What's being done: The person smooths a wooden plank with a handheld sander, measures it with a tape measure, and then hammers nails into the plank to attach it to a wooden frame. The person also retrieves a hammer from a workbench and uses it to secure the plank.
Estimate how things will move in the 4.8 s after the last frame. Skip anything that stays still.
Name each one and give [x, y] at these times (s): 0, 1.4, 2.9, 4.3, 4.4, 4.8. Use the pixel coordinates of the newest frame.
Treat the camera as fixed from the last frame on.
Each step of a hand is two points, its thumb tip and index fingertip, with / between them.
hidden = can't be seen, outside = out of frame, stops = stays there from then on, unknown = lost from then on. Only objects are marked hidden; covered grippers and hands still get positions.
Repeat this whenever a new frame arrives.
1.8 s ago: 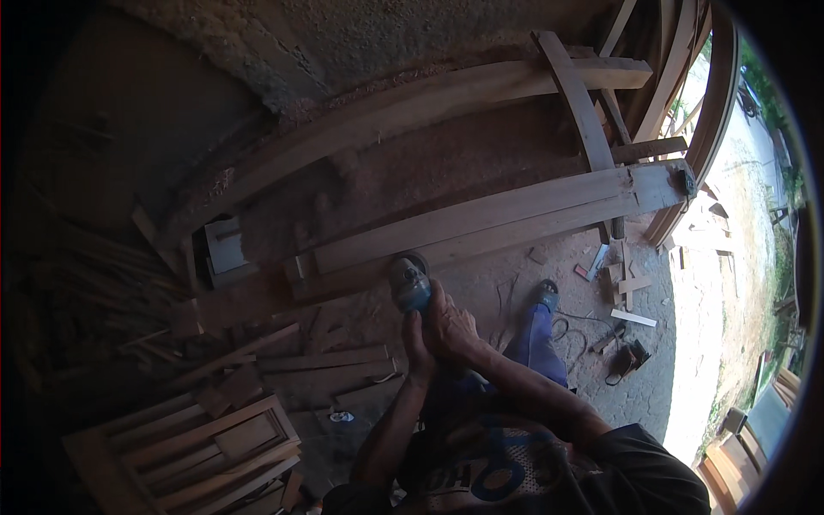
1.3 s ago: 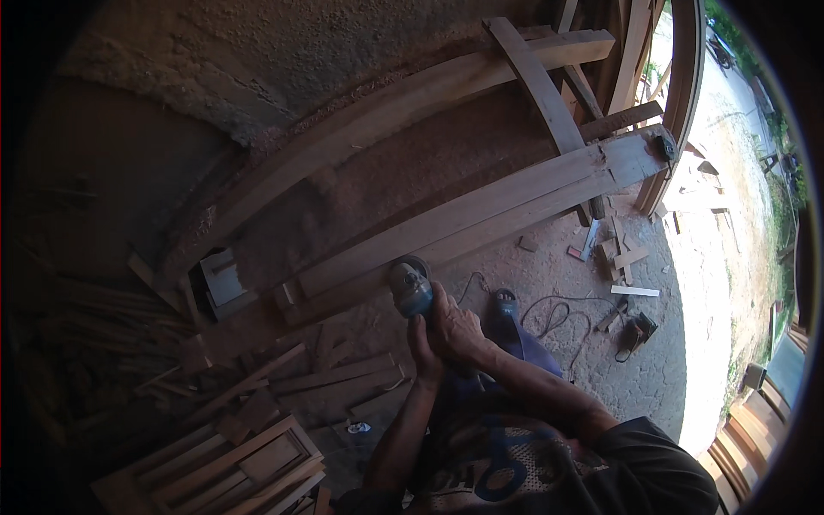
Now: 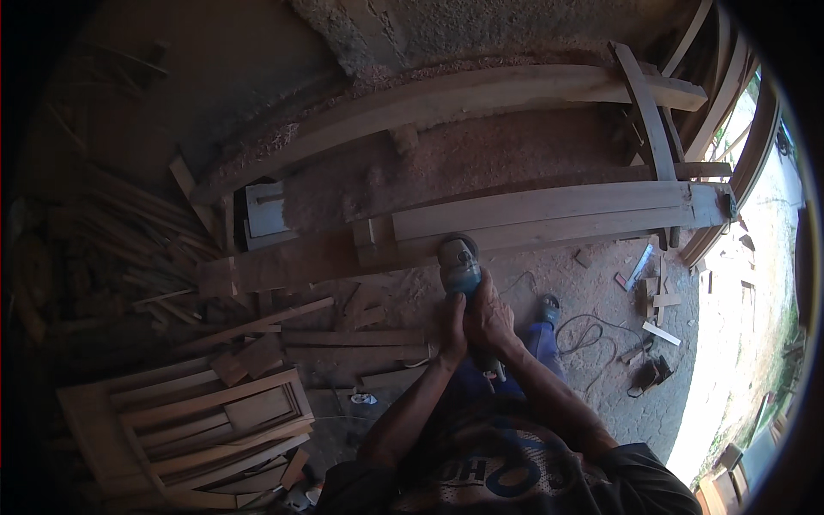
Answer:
teal handheld disc sander: [460, 272] [492, 266] [686, 316] [636, 270] [606, 265] [527, 257]
wide grooved wooden plank: [541, 216] [541, 216] [541, 216] [532, 211] [528, 212] [583, 208]
left hand: [457, 297]/[469, 291] [485, 289]/[500, 280] [540, 244]/[559, 195] [460, 242]/[429, 197] [407, 248]/[357, 217] [417, 252]/[397, 229]
right hand: [462, 298]/[486, 269] [493, 292]/[517, 266] [680, 323]/[686, 319] [625, 291]/[641, 269] [591, 290]/[615, 259] [505, 282]/[548, 241]

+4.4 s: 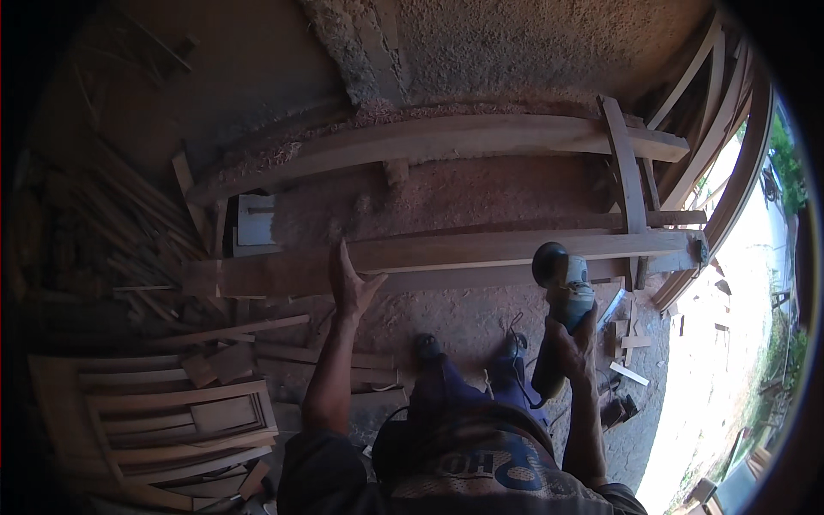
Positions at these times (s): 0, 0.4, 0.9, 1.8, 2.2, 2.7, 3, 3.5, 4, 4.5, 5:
teal handheld disc sander: [568, 301] [494, 289] [490, 279] [385, 278] [378, 279] [415, 271] [485, 272] [391, 276] [455, 271] [569, 273] [463, 265]
wide grooved wooden plank: [502, 251] [563, 251] [575, 247] [550, 245] [550, 243] [559, 245] [583, 248] [554, 252] [544, 247] [538, 255] [535, 249]
left hand: [386, 273]/[343, 238] [394, 277]/[378, 254] [397, 279]/[383, 253] [401, 271]/[390, 254] [401, 274]/[392, 256] [398, 274]/[387, 254] [401, 276]/[388, 255] [397, 275]/[389, 256] [380, 248]/[384, 243] [384, 238]/[376, 259] [381, 237]/[373, 254]
right hand: [552, 322]/[577, 296] [471, 310]/[515, 276] [468, 295]/[512, 266] [373, 299]/[400, 259] [363, 301]/[395, 259] [395, 287]/[434, 257] [461, 282]/[501, 267] [378, 299]/[412, 263] [435, 291]/[477, 261] [548, 281]/[582, 274] [446, 289]/[483, 257]

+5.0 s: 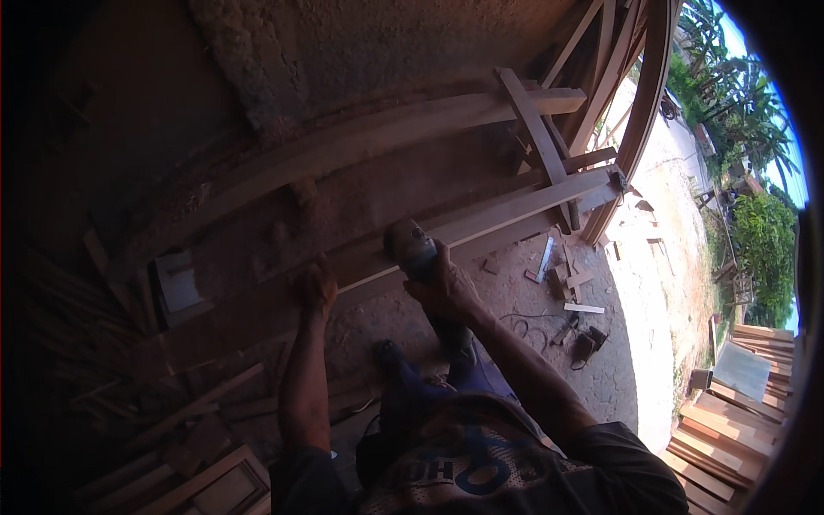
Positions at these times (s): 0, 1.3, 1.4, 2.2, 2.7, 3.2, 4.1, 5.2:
teal handheld disc sander: [418, 257] [450, 265] [422, 270] [591, 213] [589, 201] [603, 195] [601, 193] [481, 240]
wide grooved wooden plank: [463, 225] [474, 226] [473, 226] [504, 212] [524, 205] [525, 206] [515, 206] [430, 238]
left hand: [324, 257]/[318, 277] [311, 260]/[297, 241] [316, 258]/[302, 239] [387, 236]/[372, 226] [446, 212]/[425, 234] [444, 211]/[423, 235] [447, 211]/[426, 233] [325, 277]/[305, 267]
right hand: [411, 285]/[435, 244] [443, 291]/[466, 250] [420, 302]/[440, 255] [582, 221]/[598, 206] [584, 213]/[593, 196] [596, 205]/[605, 191] [596, 203]/[604, 187] [480, 263]/[487, 220]

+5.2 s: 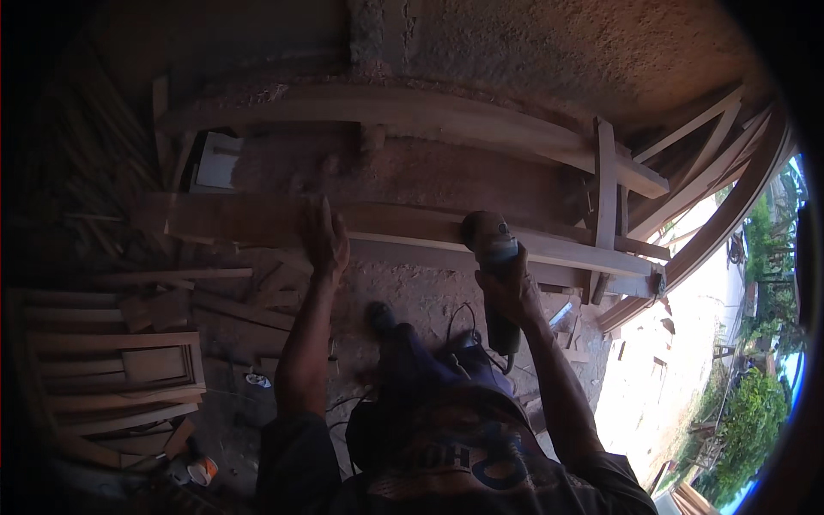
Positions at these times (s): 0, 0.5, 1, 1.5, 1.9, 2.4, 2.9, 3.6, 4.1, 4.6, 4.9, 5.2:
teal handheld disc sander: [498, 256] [365, 239] [341, 198] [436, 235] [404, 244] [480, 265] [621, 291] [673, 317] [606, 268] [402, 199] [356, 199] [407, 207]
wide grooved wooden plank: [453, 232] [482, 239] [484, 236] [521, 249] [502, 255] [524, 254] [522, 250] [552, 247] [486, 242] [503, 241] stops
left hand: [340, 215]/[327, 197] [310, 237]/[330, 228] [345, 244]/[317, 217] [344, 260]/[335, 231] [338, 259]/[331, 232] [331, 257]/[324, 232] [312, 248]/[309, 227] [452, 248]/[430, 219] [433, 225]/[425, 201] [387, 273]/[377, 248] stops
right hand: [485, 276]/[514, 241] [352, 262]/[385, 217] [323, 219]/[353, 178] [427, 249]/[444, 221] [387, 265]/[416, 227] [457, 278]/[489, 248] [610, 285]/[624, 283] [674, 307]/[676, 307] [597, 271]/[606, 260] [385, 199]/[401, 181] [332, 204]/[354, 185] [382, 209]/[418, 189]

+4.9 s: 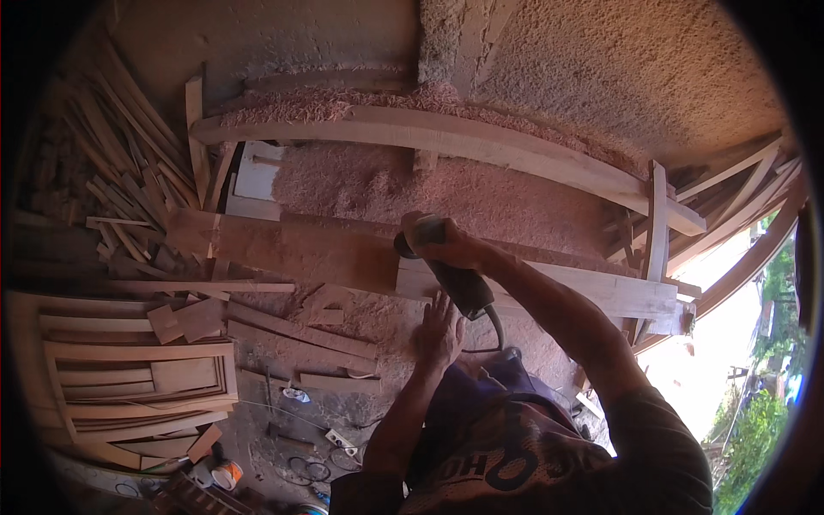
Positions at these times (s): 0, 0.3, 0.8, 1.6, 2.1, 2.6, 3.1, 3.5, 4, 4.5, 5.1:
teal handheld disc sander: [438, 246] [495, 257] [671, 297] [663, 384] [661, 379] [661, 389] [659, 384] [651, 395] [609, 432] [515, 445] [501, 438]
wide grooved wooden plank: [560, 286] [560, 286] [560, 286] [607, 287] [619, 289] [615, 293] [620, 303] stops
left hand: [461, 320]/[452, 297] [458, 318]/[449, 294] [440, 316]/[425, 291] [573, 286]/[555, 263] [563, 313]/[585, 290] [552, 313]/[584, 293] [607, 395]/[610, 387] [609, 396]/[607, 382] [637, 362]/[632, 349] [647, 294]/[651, 272] unknown
right hand: [416, 253]/[431, 227] [469, 261]/[496, 236] [661, 288]/[670, 281] [665, 380]/[660, 380] [663, 377]/[656, 376] [662, 386]/[655, 387] [657, 379]/[648, 378] [640, 378]/[634, 389] [596, 422]/[593, 412] [512, 432]/[495, 443] [496, 422]/[484, 442]

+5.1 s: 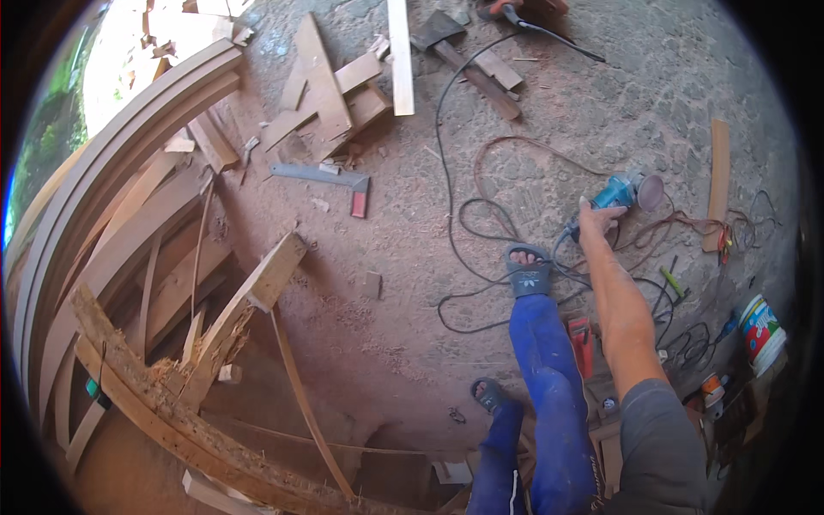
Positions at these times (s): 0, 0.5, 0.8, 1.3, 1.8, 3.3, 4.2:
teal handheld disc sander: [613, 197] [593, 218] [593, 218] [593, 218] hidden hidden hidden
green and black tape measure: [98, 393] [98, 393] [98, 393] [129, 418] outside outside outside
right hand: [583, 201]/[628, 211] [504, 279]/[509, 257] [159, 402]/[124, 384] [146, 413]/[110, 372] outside [171, 327]/[166, 307] [174, 365]/[169, 355]

